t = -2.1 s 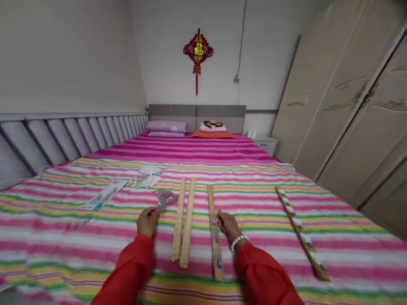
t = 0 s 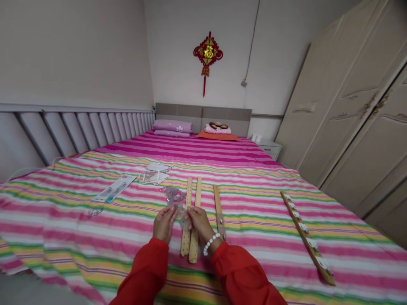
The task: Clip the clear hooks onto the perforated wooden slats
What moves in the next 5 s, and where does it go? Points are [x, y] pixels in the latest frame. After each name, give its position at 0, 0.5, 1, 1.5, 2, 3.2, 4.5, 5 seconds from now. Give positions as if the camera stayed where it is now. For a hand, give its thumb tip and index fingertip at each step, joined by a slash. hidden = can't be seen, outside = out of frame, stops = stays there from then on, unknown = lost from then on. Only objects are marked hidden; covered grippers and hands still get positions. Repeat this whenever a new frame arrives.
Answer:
clear plastic hook: [181, 215] [186, 221] [184, 218] [181, 217] [202, 217] [221, 199] stops
left hand: [173, 208]/[171, 208] [174, 221]/[174, 213] [181, 224]/[179, 220] [178, 220]/[176, 216] [202, 214]/[198, 214] [221, 197]/[217, 194] [224, 193]/[221, 193] [222, 202]/[218, 200]
right hand: [187, 207]/[187, 215] [195, 222]/[197, 226] [201, 230]/[202, 236] [240, 250]/[239, 257] [230, 265]/[226, 272] [225, 200]/[226, 203] [225, 196]/[225, 199] [224, 200]/[225, 205]

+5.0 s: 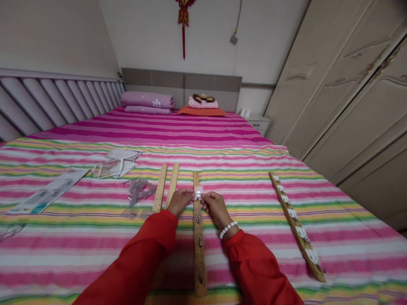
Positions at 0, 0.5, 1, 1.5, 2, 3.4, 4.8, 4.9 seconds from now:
perforated wooden slat with clear hooks: [199, 230] [199, 230] [199, 230] [199, 231] [199, 231] [199, 246] stops
clear plastic hook: [198, 195] [197, 201] [197, 201] [197, 201] [197, 201] [198, 219] stops
left hand: [199, 196]/[195, 193] [195, 202]/[194, 198] [196, 202]/[193, 198] [196, 202]/[196, 196] [197, 203]/[198, 194] [197, 223]/[192, 221] [140, 219]/[141, 213] [146, 221]/[149, 214]
right hand: [201, 194]/[203, 199] [201, 198]/[203, 203] [201, 200]/[204, 204] [199, 201]/[199, 196] [199, 201]/[194, 192] [198, 224]/[200, 231] [207, 226]/[204, 225] [209, 225]/[206, 224]

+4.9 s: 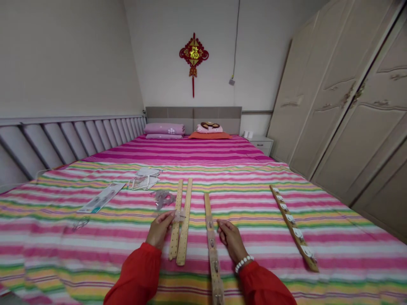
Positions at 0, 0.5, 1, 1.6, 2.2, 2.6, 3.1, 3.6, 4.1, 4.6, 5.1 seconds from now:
clear plastic hook: [180, 216] [205, 220] [209, 209] [209, 206] [209, 210] stops
left hand: [176, 212]/[175, 211] [205, 212]/[204, 213] [211, 210]/[206, 209] [209, 206]/[206, 204] [209, 210]/[206, 208] [209, 211]/[205, 209] [209, 212]/[208, 207] [209, 214]/[210, 207] [211, 216]/[209, 208] [209, 210]/[209, 206] [210, 216]/[206, 215]
right hand: [220, 220]/[217, 222] [209, 217]/[208, 219] [213, 210]/[213, 214] [211, 204]/[212, 207] [212, 208]/[214, 213] [211, 210]/[214, 214] [211, 210]/[208, 206] [209, 211]/[204, 207] [208, 213]/[206, 206] [212, 209]/[212, 205] [213, 216]/[216, 221]

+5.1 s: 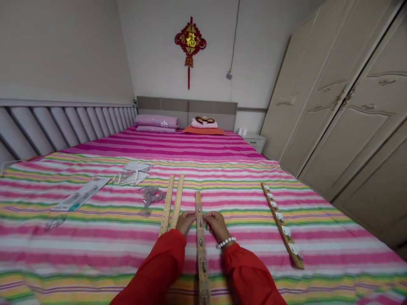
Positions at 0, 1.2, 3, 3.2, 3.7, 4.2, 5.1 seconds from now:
right hand: [204, 214]/[206, 219] [201, 224]/[204, 214] [202, 225]/[203, 215] [203, 224]/[204, 216] [200, 225]/[199, 224] [207, 227]/[204, 222] [208, 224]/[206, 220]

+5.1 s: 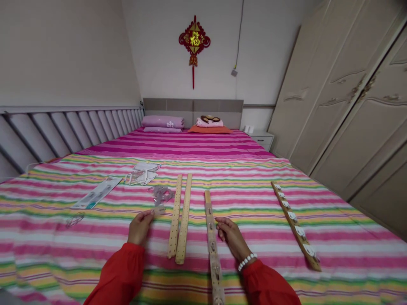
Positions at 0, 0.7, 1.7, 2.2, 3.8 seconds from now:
clear plastic hook: [158, 211] [205, 206] [209, 196] [208, 196] [207, 199]
left hand: [156, 212]/[154, 211] [204, 212]/[200, 212] [210, 192]/[206, 191] [207, 196]/[205, 196] unknown
right hand: [218, 223]/[216, 219] [208, 209]/[207, 210] [212, 194]/[213, 194] [211, 196]/[212, 197] [207, 200]/[205, 196]

